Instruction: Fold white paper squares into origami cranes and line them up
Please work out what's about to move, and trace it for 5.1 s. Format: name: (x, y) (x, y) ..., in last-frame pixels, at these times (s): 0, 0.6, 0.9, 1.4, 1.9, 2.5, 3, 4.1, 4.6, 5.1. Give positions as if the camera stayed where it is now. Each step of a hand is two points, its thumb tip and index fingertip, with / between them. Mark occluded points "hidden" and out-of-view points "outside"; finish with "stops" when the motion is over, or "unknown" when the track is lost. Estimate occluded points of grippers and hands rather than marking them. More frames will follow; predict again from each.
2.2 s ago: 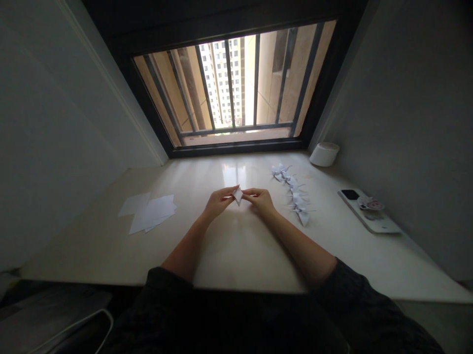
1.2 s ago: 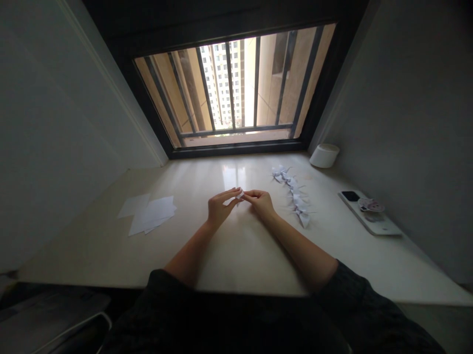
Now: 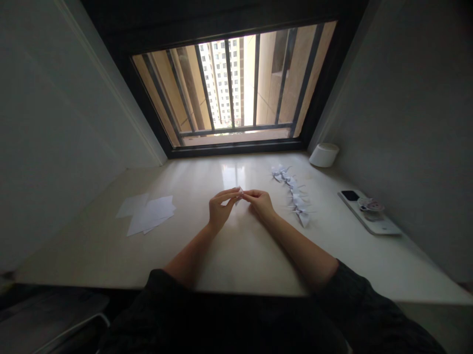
left hand: (240, 198)/(242, 192) (242, 201)/(236, 182) (239, 196)/(237, 184) (236, 195)/(237, 188) (236, 195)/(237, 189) (236, 195)/(236, 189) (238, 195)/(236, 189) (235, 194)/(234, 194) (239, 196)/(238, 192) (236, 194)/(238, 195)

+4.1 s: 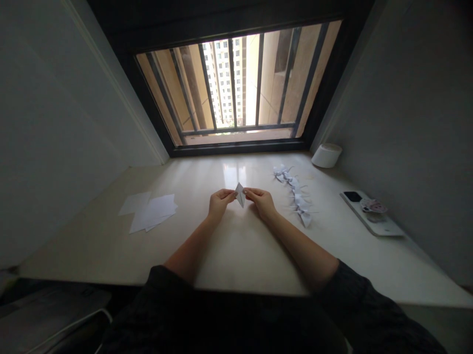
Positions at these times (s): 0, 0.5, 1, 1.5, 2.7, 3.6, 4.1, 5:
left hand: (237, 193)/(236, 193) (241, 196)/(240, 192) (238, 194)/(240, 194) (233, 190)/(236, 189) (223, 184)/(227, 184) (233, 189)/(236, 191) (234, 190)/(236, 189) (228, 185)/(230, 181)
right hand: (245, 192)/(243, 190) (245, 192)/(242, 188) (242, 196)/(239, 188) (238, 198)/(238, 202) (237, 200)/(238, 198) (239, 198)/(240, 191) (241, 195)/(243, 184) (241, 195)/(240, 194)

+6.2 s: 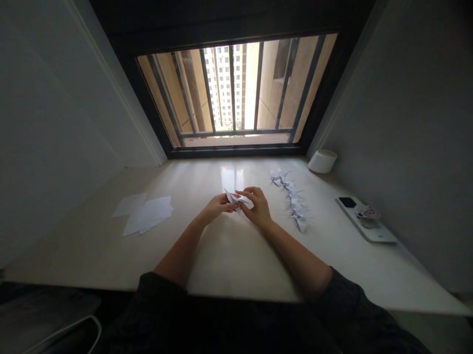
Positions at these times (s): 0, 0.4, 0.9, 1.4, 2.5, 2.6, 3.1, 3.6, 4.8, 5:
left hand: (238, 205)/(239, 198) (241, 209)/(241, 204) (237, 208)/(238, 203) (237, 209)/(236, 205) (234, 201)/(231, 191) (234, 201)/(231, 192) (231, 198)/(230, 192) (234, 200)/(234, 191) stops
right hand: (240, 201)/(237, 192) (241, 202)/(237, 198) (240, 202)/(238, 200) (240, 200)/(244, 200) (243, 198)/(239, 194) (243, 198)/(239, 194) (241, 200)/(236, 196) (241, 199)/(238, 195) stops

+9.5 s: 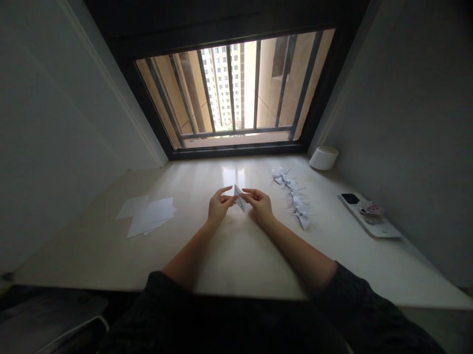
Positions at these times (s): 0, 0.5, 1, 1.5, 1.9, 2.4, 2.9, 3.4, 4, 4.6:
left hand: (238, 196)/(234, 189) (237, 196)/(238, 194) (236, 195)/(237, 195) (234, 193)/(237, 193) (233, 193)/(237, 193) (228, 191)/(232, 192) (226, 190)/(229, 190) (224, 189)/(228, 188) (220, 188)/(225, 191) (237, 195)/(239, 195)
right hand: (242, 195)/(242, 191) (242, 197)/(241, 193) (240, 198)/(239, 191) (238, 199)/(238, 205) (236, 202)/(237, 207) (234, 204)/(240, 209) (233, 206)/(235, 205) (233, 206)/(233, 204) (231, 207)/(230, 203) (240, 197)/(241, 195)

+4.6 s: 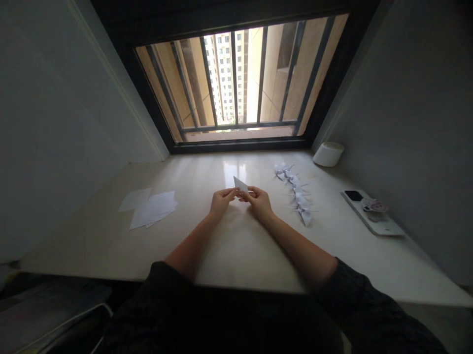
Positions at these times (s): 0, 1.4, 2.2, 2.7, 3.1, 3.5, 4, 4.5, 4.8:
partly folded white paper crane: (241, 186) (236, 192) (238, 197) (237, 199) (241, 192) (238, 195) (244, 186) (242, 187) (245, 189)
left hand: (239, 190)/(241, 190) (233, 187)/(236, 187) (236, 188)/(237, 191) (237, 188)/(238, 190) (239, 191)/(238, 198) (238, 190)/(234, 202) (242, 193)/(243, 199) (237, 190)/(237, 199) (238, 192)/(237, 202)
right hand: (241, 192)/(242, 190) (235, 199)/(239, 189) (236, 197)/(237, 203) (239, 193)/(242, 205) (246, 189)/(243, 199) (241, 192)/(242, 203) (248, 187)/(244, 195) (244, 191)/(246, 187) (240, 197)/(236, 189)

